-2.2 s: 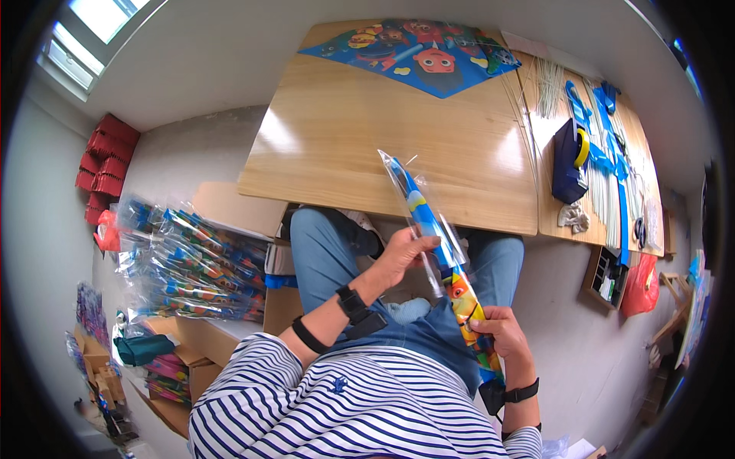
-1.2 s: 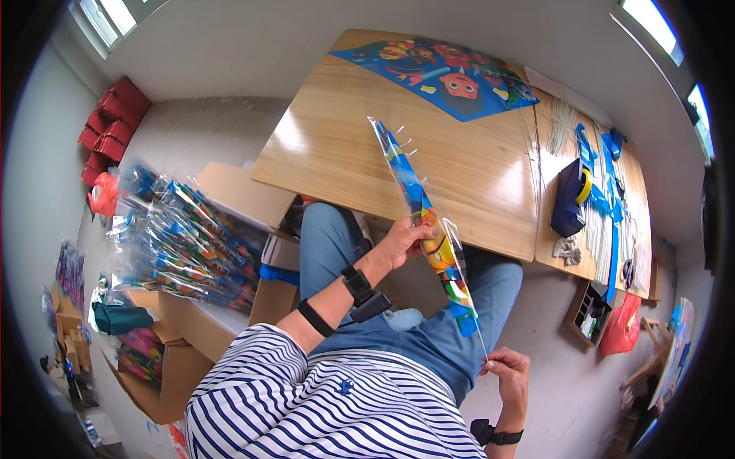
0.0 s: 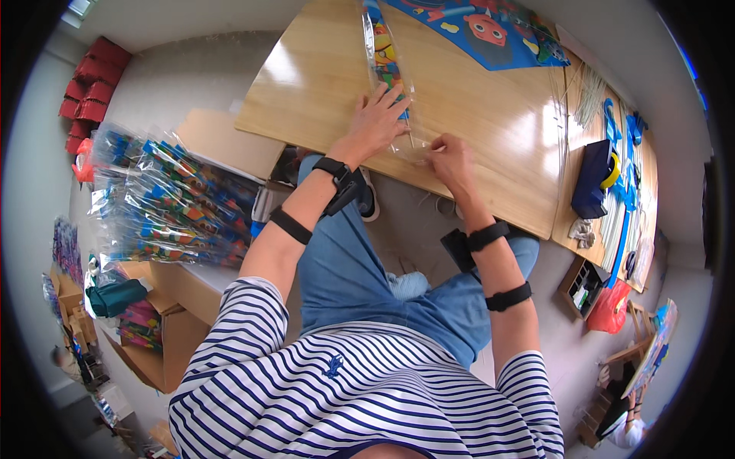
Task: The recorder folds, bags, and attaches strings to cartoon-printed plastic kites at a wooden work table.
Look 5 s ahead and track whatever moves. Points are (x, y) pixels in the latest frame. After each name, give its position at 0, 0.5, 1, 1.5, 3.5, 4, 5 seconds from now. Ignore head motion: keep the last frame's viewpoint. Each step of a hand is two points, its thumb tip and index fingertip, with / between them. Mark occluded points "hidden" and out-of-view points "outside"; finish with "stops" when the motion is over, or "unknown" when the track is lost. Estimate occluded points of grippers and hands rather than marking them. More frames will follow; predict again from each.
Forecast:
rolled kite in clear plastic sleeve: (385, 55) (385, 60) (384, 59) (388, 74) stops
left hand: (406, 127)/(408, 98) (401, 136)/(407, 103) (403, 135)/(408, 103) (404, 135)/(411, 103) (404, 139)/(411, 105) (395, 143)/(403, 126) (372, 162)/(372, 154)
right hand: (430, 155)/(435, 152) (389, 207)/(387, 203) (394, 170)/(393, 166) (398, 227)/(392, 217) (419, 258)/(415, 255) (417, 216)/(418, 203) (404, 161)/(406, 154)

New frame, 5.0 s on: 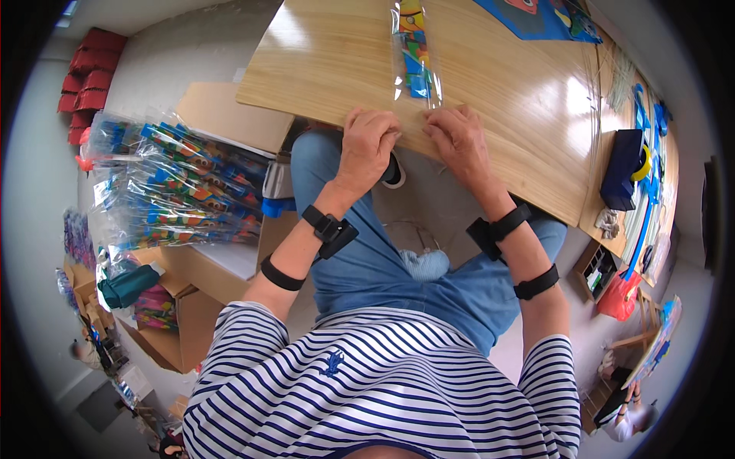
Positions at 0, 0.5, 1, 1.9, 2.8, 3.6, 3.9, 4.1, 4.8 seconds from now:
rolled kite in clear plastic sleeve: (412, 32) (413, 32) (412, 30) (413, 29) (408, 44) (74, 218) (143, 233) (173, 215) hidden
left hand: (394, 135)/(394, 126) (419, 183)/(424, 141) (424, 183)/(424, 131) (401, 180)/(412, 136) (410, 174)/(422, 163) (40, 246)/(33, 232) (112, 237)/(108, 240) (131, 219)/(123, 217) (489, 26)/(501, 27)
right hand: (429, 135)/(432, 126) (428, 121)/(433, 120) (439, 123)/(443, 115) (432, 162)/(440, 126) (448, 163)/(443, 135) (461, 238)/(458, 231) (433, 222)/(432, 219) (456, 204)/(463, 204) (504, 183)/(510, 189)

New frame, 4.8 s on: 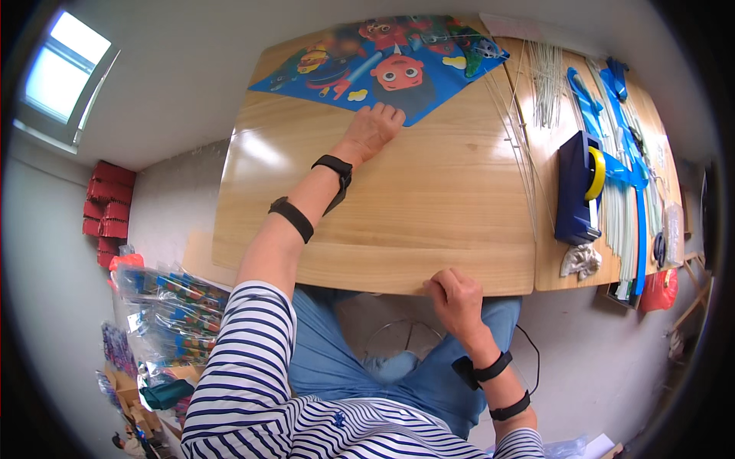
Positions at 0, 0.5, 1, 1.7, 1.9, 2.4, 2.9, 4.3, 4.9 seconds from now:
blue cartoon-printed kite sheet: (385, 57) (389, 56) (387, 56) (387, 58) (388, 56) (384, 54) (379, 61) (365, 187) (348, 200)
left hand: (383, 126)/(393, 120) (391, 126)/(402, 116) (382, 99)/(395, 88) (387, 109)/(382, 100) (383, 96)/(377, 95) (373, 112)/(371, 107) (353, 141)/(354, 137) (334, 218)/(316, 179) (390, 326)/(398, 290)
right hand: (430, 282)/(437, 286) (428, 289)/(435, 290) (425, 290)/(435, 293) (424, 290)/(434, 292) (426, 290)/(433, 292) (425, 287)/(434, 292) (480, 223)/(491, 195) (420, 274)/(438, 246) (409, 224)/(418, 191)

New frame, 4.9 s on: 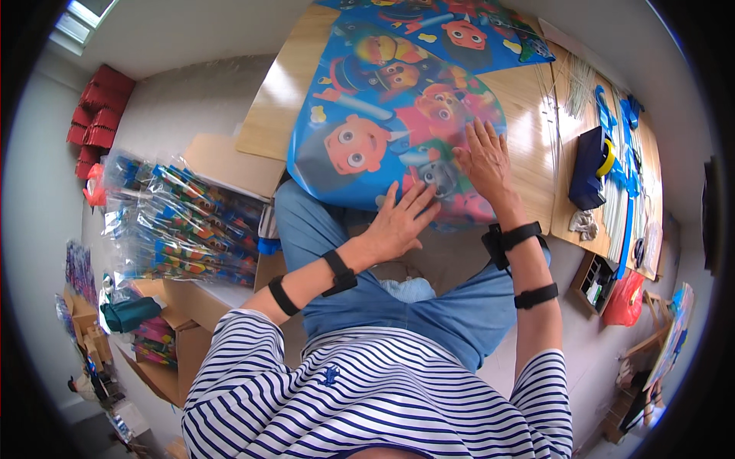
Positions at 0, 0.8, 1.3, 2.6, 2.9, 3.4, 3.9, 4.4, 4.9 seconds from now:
blue cartoon-printed kite sheet: (396, 120) (427, 146) (428, 151) (423, 144) stops
thin white kite rod: hidden hidden hidden (553, 138) (555, 132) (553, 134) (405, 169) (410, 170) (414, 169)
left hand: (417, 244)/(438, 206) (336, 157)/(323, 123) (380, 200)/(376, 159) (366, 211)/(364, 173) (365, 211)/(362, 175) (363, 209)/(363, 174) (347, 161)/(350, 152) (381, 162)/(380, 159) (389, 158)/(388, 156)
right hand: (458, 150)/(471, 125) (470, 201)/(487, 176) (475, 210)/(495, 183) (556, 172)/(557, 172) (559, 159)/(566, 155) (558, 161)/(560, 160) (456, 199)/(457, 186) (456, 187)/(460, 183) (455, 183)/(463, 175)

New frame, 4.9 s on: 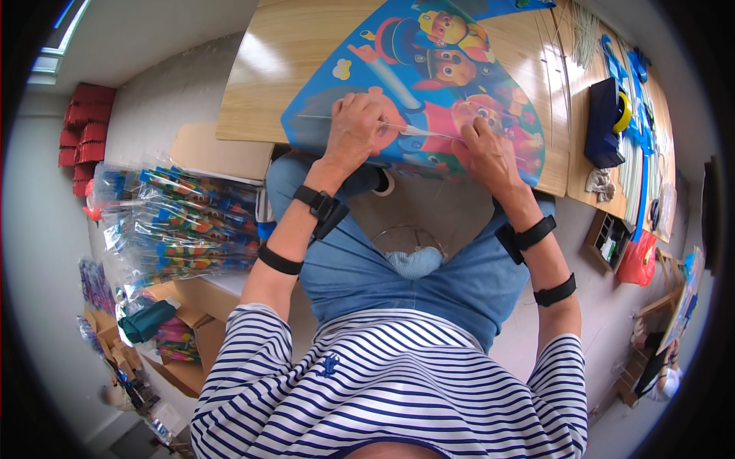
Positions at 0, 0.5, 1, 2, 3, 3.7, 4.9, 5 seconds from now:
right hand: (459, 143)/(467, 134) (458, 132)/(458, 122) (451, 133)/(450, 124) (457, 131)/(452, 118) (458, 127)/(459, 123) (458, 127)/(459, 123) (451, 126)/(452, 123) (450, 127)/(452, 123)

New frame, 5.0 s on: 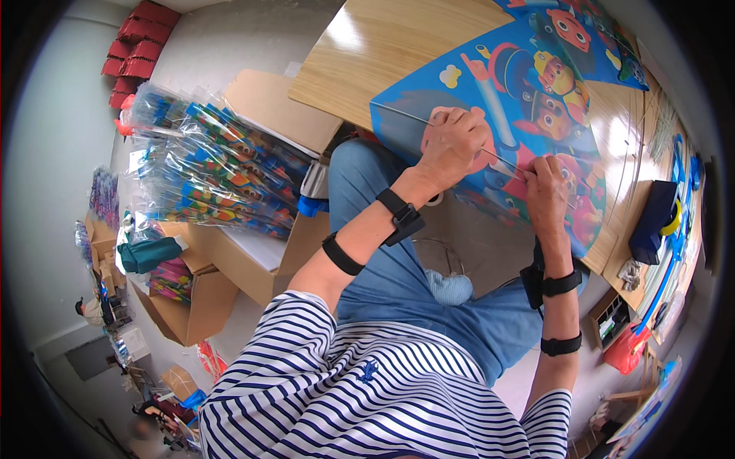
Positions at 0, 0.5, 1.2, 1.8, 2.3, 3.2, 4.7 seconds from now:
blue cartoon-printed kite sheet: (505, 129) (505, 129) (508, 137) (520, 139) (524, 143) (564, 166) (564, 166)
left hand: (476, 145)/(481, 141) (476, 145)/(482, 142) (453, 171)/(453, 167) (460, 175)/(461, 170) (454, 175)/(453, 170) (497, 211)/(504, 205) (627, 299)/(628, 295)
right hand: (530, 173)/(533, 170) (528, 172)/(532, 170) (589, 243)/(592, 243) (571, 205)/(577, 209) (573, 204)/(578, 207) (638, 250)/(639, 254) (561, 375)/(557, 379)

